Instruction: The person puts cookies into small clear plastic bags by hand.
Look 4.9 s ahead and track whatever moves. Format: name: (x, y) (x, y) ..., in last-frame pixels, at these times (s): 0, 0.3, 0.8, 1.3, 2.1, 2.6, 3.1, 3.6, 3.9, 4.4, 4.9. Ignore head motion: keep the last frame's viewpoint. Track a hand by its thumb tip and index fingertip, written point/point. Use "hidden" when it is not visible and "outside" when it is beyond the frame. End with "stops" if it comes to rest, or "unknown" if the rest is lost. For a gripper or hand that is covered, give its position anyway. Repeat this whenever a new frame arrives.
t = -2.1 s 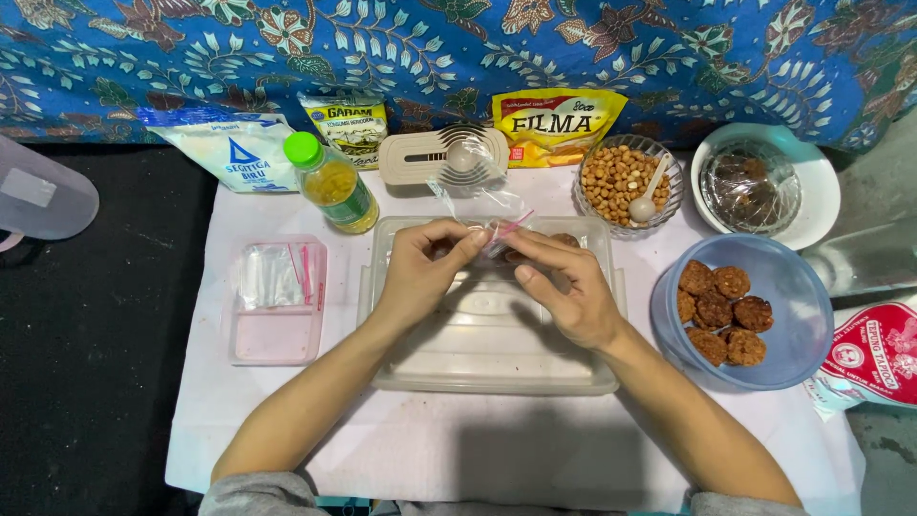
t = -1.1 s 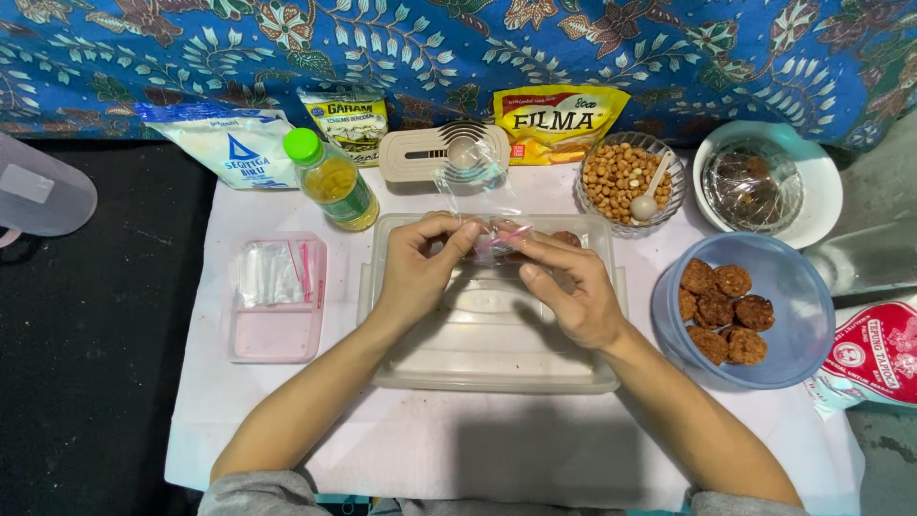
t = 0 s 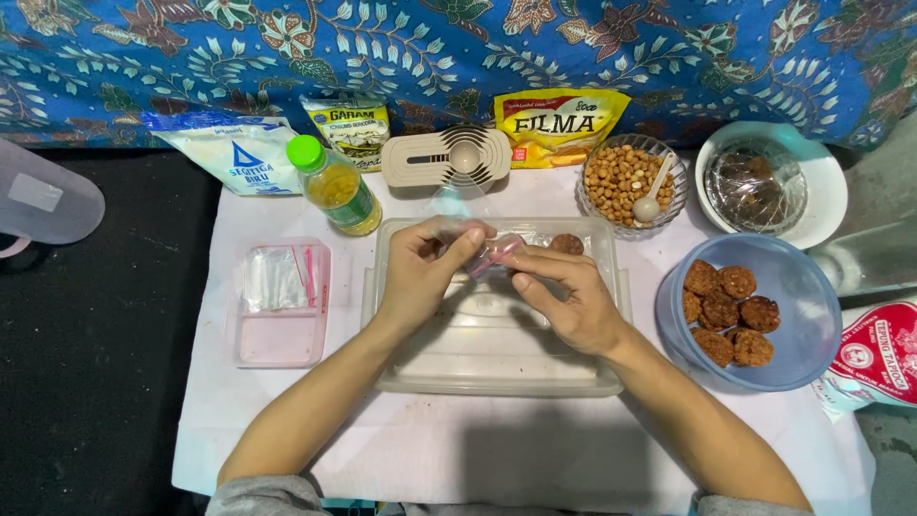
small clear plastic bag with pink zip: (473, 224) (466, 230) (474, 246) (487, 251) (494, 252) (490, 260) (504, 247) (521, 247) (513, 254) (507, 275) (534, 244)
left hand: (490, 236)/(491, 231) (477, 224)/(489, 228) (460, 214)/(472, 218) (466, 219)/(478, 210) (489, 238)/(486, 239) (497, 251)/(490, 243) (483, 230)/(492, 233) (496, 244)/(495, 247) (511, 266)/(503, 240) (509, 266)/(513, 258) (492, 242)/(490, 227)
right hand: (513, 280)/(495, 259) (509, 276)/(490, 261) (524, 267)/(504, 260) (525, 259)/(507, 257) (525, 255)/(517, 257) (504, 278)/(500, 265) (541, 251)/(536, 251) (569, 230)/(561, 239) (542, 246)/(538, 255) (518, 263)/(516, 262) (594, 221)/(584, 224)

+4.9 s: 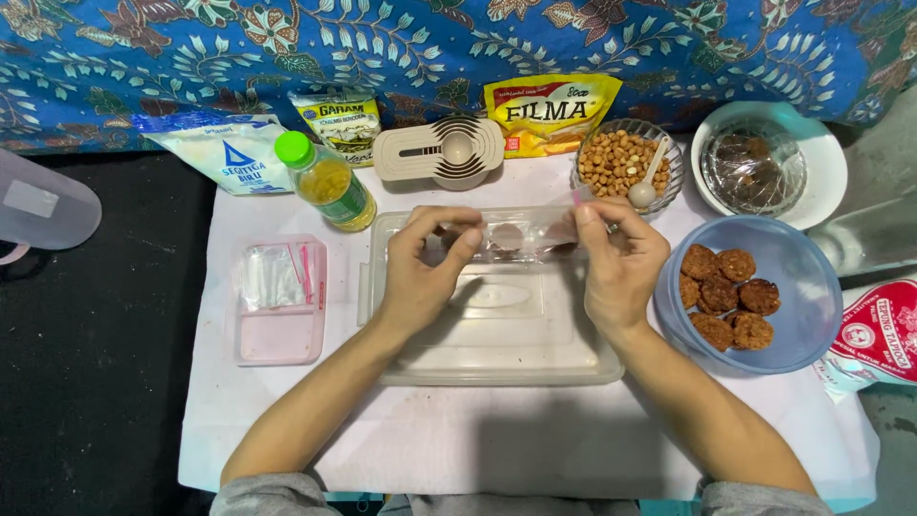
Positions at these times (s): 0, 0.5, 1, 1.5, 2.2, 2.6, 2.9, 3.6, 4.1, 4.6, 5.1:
small clear plastic bag with pink zip: (524, 234) (501, 242) (507, 257) (505, 259) (505, 253) (512, 248) (515, 245) (516, 234) (516, 233) (512, 226) (491, 225)
left hand: (482, 232)/(480, 218) (507, 269)/(495, 214) (499, 253)/(505, 249) (504, 260)/(504, 249) (502, 260)/(501, 251) (505, 267)/(500, 254) (500, 259)/(495, 255) (491, 247)/(493, 247) (493, 249)/(492, 252) (491, 248)/(489, 244) (498, 243)/(492, 227)
right hand: (584, 208)/(575, 211) (543, 234)/(538, 229) (521, 244)/(515, 246) (515, 248)/(511, 249) (525, 238)/(522, 243) (541, 225)/(537, 230) (545, 223)/(541, 228) (561, 214)/(554, 221) (560, 214)/(554, 217) (565, 213)/(554, 209) (544, 225)/(531, 211)

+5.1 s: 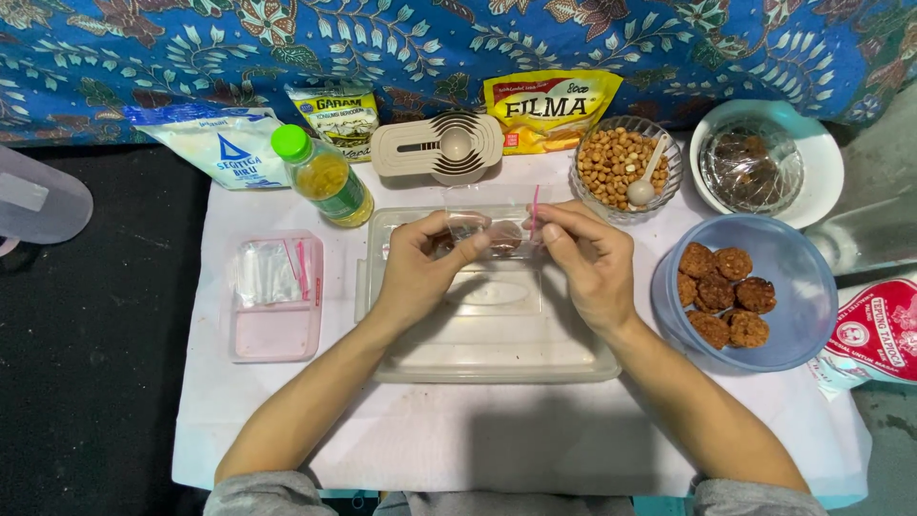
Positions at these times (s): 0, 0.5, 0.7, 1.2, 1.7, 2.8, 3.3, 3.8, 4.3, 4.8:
small clear plastic bag with pink zip: (491, 222) (478, 216) (477, 229) (482, 239) (480, 216) (482, 232) (502, 235) (498, 256) (491, 280) (483, 268)
left hand: (498, 240)/(492, 225) (473, 226)/(470, 220) (474, 230)/(470, 228) (480, 231)/(474, 220) (485, 242)/(466, 200) (453, 211)/(445, 190) (474, 234)/(460, 199) (531, 295)/(510, 212) (526, 301)/(514, 238) (517, 286)/(503, 237)
right hand: (545, 223)/(531, 209) (534, 248)/(517, 215) (528, 259)/(507, 227) (527, 261)/(502, 230) (530, 253)/(503, 223) (547, 232)/(504, 236) (563, 239)/(536, 237) (545, 265)/(523, 256) (523, 277)/(498, 257) (524, 288)/(498, 280)

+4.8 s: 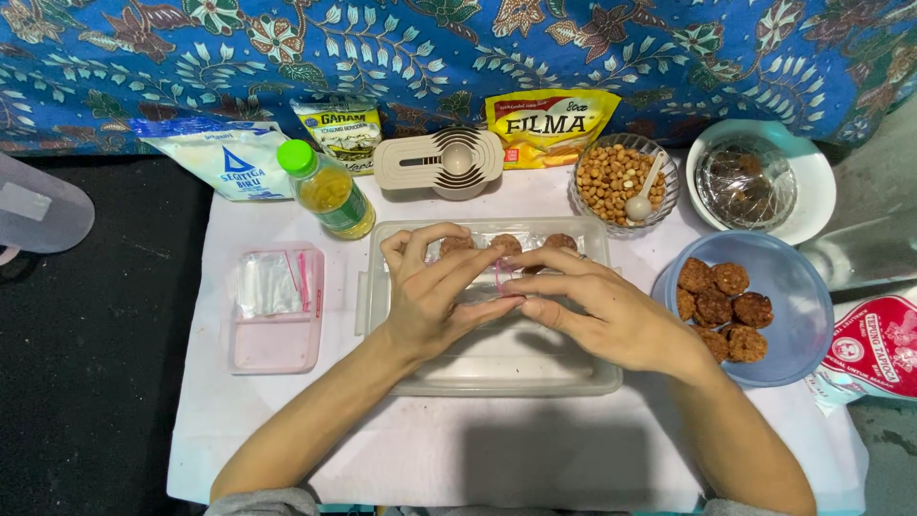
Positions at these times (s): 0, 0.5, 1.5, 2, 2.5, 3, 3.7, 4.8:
small clear plastic bag with pink zip: (483, 282) (496, 282) (502, 291) (523, 262) (529, 253) (520, 260) (510, 260) (503, 255)
left hand: (516, 300)/(502, 252) (518, 302)/(507, 258) (503, 282)/(503, 277) (510, 280)/(508, 253) (504, 282)/(504, 271) (511, 290)/(511, 274) (505, 303)/(516, 278) (524, 301)/(482, 210)
right hand: (523, 303)/(497, 294) (532, 297)/(502, 278) (528, 272)/(517, 275) (561, 246)/(552, 250) (575, 233)/(564, 239) (555, 255)/(541, 244) (553, 255)/(531, 250) (559, 259)/(534, 249)

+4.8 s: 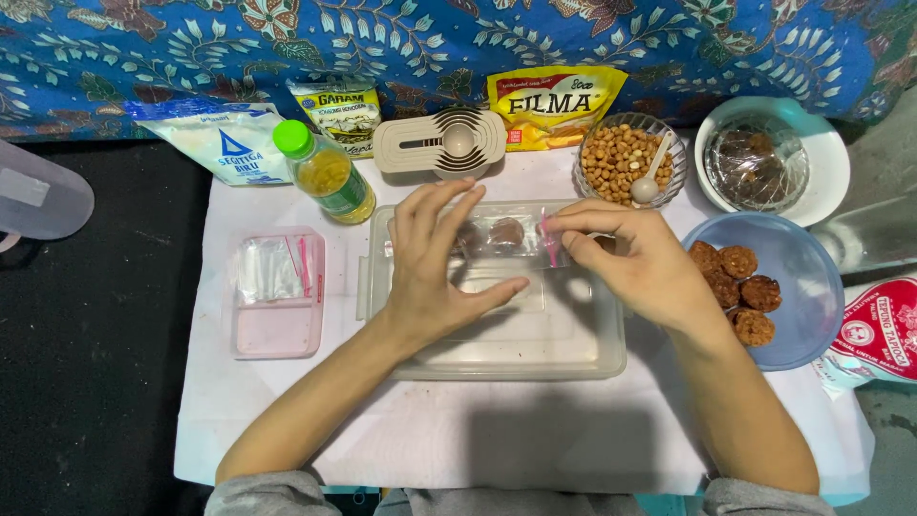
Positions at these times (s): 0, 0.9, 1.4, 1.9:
small clear plastic bag with pink zip: (506, 235) (495, 274) (504, 265) (498, 255)
left hand: (527, 281)/(484, 188) (530, 300)/(515, 234) (494, 245)/(497, 250) (539, 308)/(502, 201)
right hand: (563, 238)/(538, 228) (536, 270)/(506, 271) (528, 285)/(522, 279) (531, 273)/(519, 280)

